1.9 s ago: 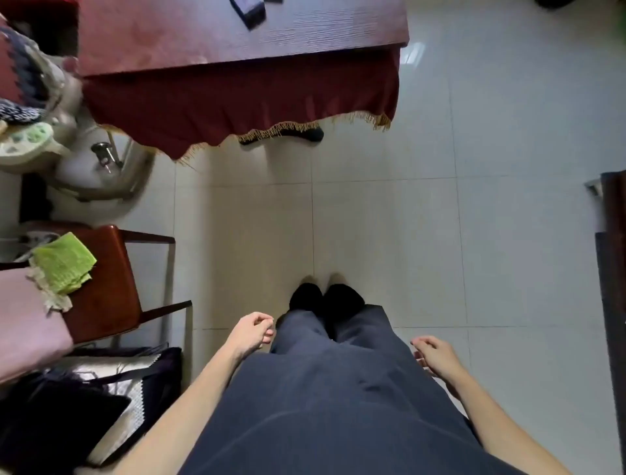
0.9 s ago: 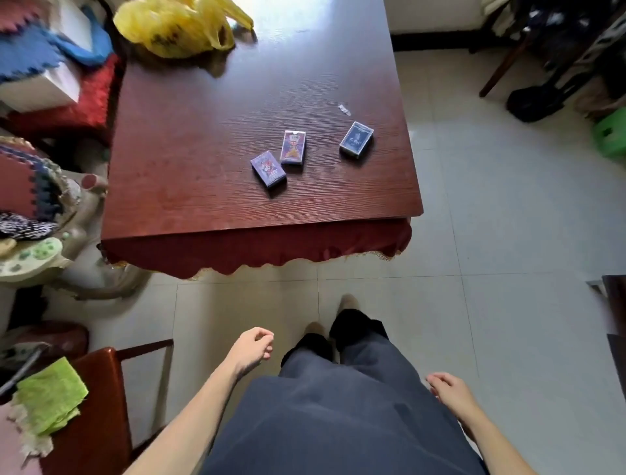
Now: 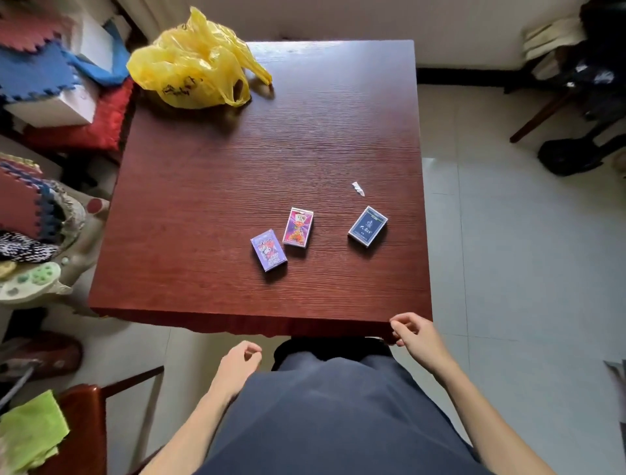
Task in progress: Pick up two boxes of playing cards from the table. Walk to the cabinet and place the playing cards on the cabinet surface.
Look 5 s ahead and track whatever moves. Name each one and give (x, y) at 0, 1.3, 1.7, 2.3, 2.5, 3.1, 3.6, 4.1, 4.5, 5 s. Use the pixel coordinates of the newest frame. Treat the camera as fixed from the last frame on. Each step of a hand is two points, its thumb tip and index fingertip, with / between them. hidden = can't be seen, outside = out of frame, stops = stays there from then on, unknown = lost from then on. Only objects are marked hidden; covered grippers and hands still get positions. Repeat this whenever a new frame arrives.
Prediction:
lavender playing card box: (269, 250) (275, 276) (307, 322) (357, 374) (387, 426) outside outside outside outside outside
navy blue playing card box: (368, 225) (374, 258) (403, 336) outside outside outside outside outside outside outside
left hand: (258, 359)/(262, 359) (289, 277)/(266, 265) (312, 314)/(303, 328) (378, 383)/(361, 388) (414, 454)/(387, 435) outside outside outside outside outside
right hand: (394, 327)/(391, 329) (361, 262)/(377, 250) (408, 331)/(398, 334) outside outside outside outside outside outside outside

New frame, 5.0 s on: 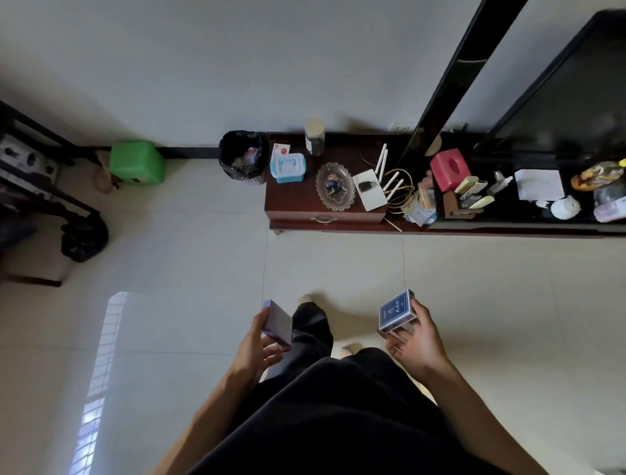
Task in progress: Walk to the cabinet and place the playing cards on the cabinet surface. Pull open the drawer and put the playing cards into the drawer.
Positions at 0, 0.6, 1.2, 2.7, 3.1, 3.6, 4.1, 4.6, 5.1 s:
lavender playing card box: (278, 324) (277, 218) (281, 188) (282, 197) stops
navy blue playing card box: (397, 312) (377, 221) (346, 182) (298, 194) stops
dark wooden drawer with metal handle: (325, 217) (325, 217) hidden hidden hidden (317, 223) (325, 231) stops
left hand: (269, 311)/(285, 336) (262, 199)/(281, 223) (274, 174)/(288, 192) (291, 197)/(282, 191) (295, 216)/(300, 223) (303, 212)/(300, 210) (301, 221)/(298, 224) (298, 222)/(296, 222) (298, 231)/(295, 231)
right hand: (408, 304)/(388, 312) (387, 209)/(369, 220) (349, 168)/(342, 183) (299, 200)/(299, 198) (322, 229)/(325, 221) (324, 229)/(326, 222) (319, 234)/(325, 229) (349, 223)/(348, 224) (348, 231)/(350, 235)

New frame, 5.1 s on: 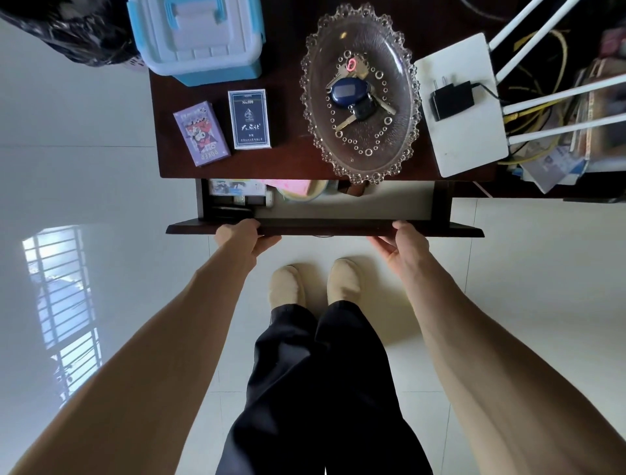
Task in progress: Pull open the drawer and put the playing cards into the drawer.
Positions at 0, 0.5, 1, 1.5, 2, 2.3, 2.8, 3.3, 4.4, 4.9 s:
lavender playing card box: (202, 133) (202, 133) (202, 133) (202, 133) (202, 133) (202, 133) (203, 138) (254, 243) (320, 262) (319, 265)
navy blue playing card box: (249, 119) (249, 119) (249, 119) (249, 119) (249, 119) (249, 119) (250, 128) (346, 243) (407, 238) (413, 240)
dark wooden drawer with metal handle: (325, 214) (325, 228) (323, 242) (323, 246) (317, 248) stops
left hand: (258, 228)/(252, 226) (260, 262)/(255, 262) (260, 291)/(258, 291) (258, 299)/(260, 305) (214, 204)/(191, 171) (204, 173)/(192, 108) (205, 174)/(192, 107) (274, 261)/(238, 240) (339, 272)/(306, 255) (338, 278)/(303, 260)
right hand: (386, 225)/(388, 226) (385, 258)/(386, 257) (382, 286)/(384, 284) (385, 297)/(375, 315) (278, 198)/(281, 177) (251, 154)/(233, 97) (256, 160)/(239, 96) (329, 270)/(364, 227) (387, 242)/(423, 233) (371, 235)/(383, 233)

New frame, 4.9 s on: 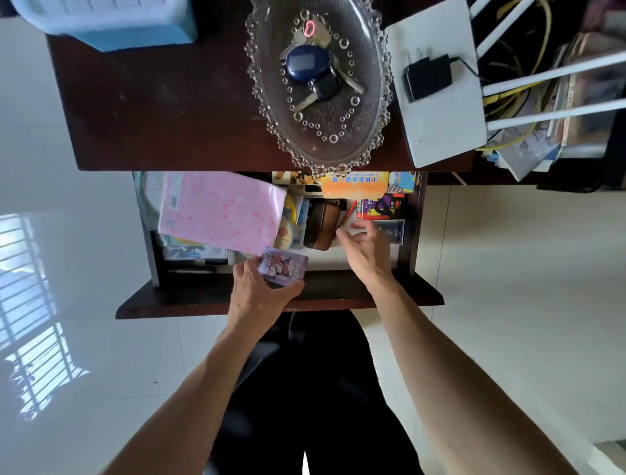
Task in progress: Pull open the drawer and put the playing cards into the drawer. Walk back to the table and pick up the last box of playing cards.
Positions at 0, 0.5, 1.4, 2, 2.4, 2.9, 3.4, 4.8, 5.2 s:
lavender playing card box: (283, 266) (287, 276) (359, 262) (370, 262) (377, 263) (387, 264) (387, 264) hidden hidden
left hand: (303, 283)/(264, 261) (314, 311)/(274, 267) (278, 297)/(273, 287) (286, 307)/(273, 286) (286, 308)/(273, 287) (255, 333)/(260, 329) unknown
right hand: (339, 231)/(353, 228) (300, 289)/(283, 247) (356, 269)/(352, 262) (363, 262)/(370, 236) (366, 267)/(378, 229) (376, 291)/(371, 292) unknown

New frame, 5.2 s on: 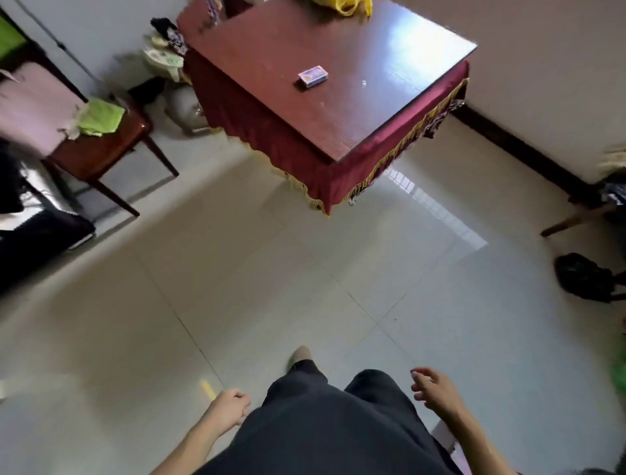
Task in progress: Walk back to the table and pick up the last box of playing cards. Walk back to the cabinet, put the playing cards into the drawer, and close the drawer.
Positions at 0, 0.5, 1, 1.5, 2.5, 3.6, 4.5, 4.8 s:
colorful pink and orange playing card box: (313, 76) (313, 76) (313, 76) (313, 76) (313, 76) (295, 81) (138, 244) (155, 285)
left hand: (245, 406)/(248, 414) (225, 291)/(229, 297) (182, 261)/(187, 264) (155, 163)/(158, 164) (216, 86)/(216, 88) (209, 75)/(209, 79) (254, 170)/(253, 173) (253, 197)/(252, 199)
right hand: (418, 381)/(412, 384) (373, 303)/(370, 307) (285, 177)/(283, 181) (279, 181)/(278, 186) (294, 77)/(304, 79) (278, 71)/(302, 81) (144, 238)/(138, 246) (159, 280)/(157, 288)

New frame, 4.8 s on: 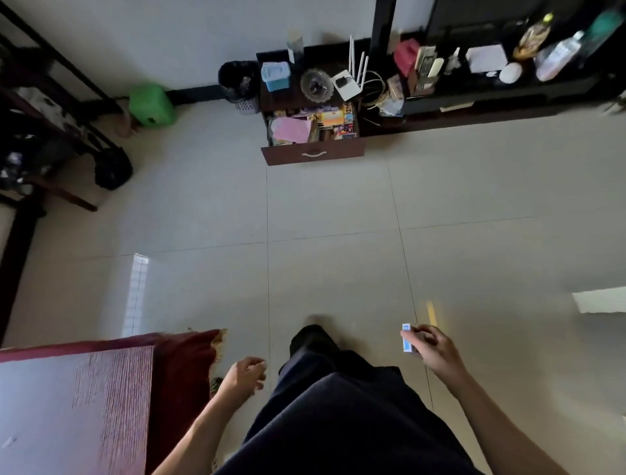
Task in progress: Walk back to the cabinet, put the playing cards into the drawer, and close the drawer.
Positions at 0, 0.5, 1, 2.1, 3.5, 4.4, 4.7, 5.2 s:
colorful pink and orange playing card box: (410, 338) (394, 222) (396, 141) (348, 40) (339, 130) (344, 143) (343, 142) (342, 131)
left hand: (261, 368)/(264, 369) (263, 274)/(264, 279) (296, 143)/(297, 149) (270, 43)/(272, 51) (292, 139)/(293, 144) (293, 151)/(294, 153) (292, 151)/(293, 154) (289, 144)/(290, 145)
right hand: (403, 335)/(411, 337) (390, 208)/(394, 219) (392, 130)/(395, 140) (341, 34)/(350, 42) (333, 129)/(343, 128) (340, 143)/(349, 139) (339, 141)/(348, 138) (345, 135)/(345, 140)

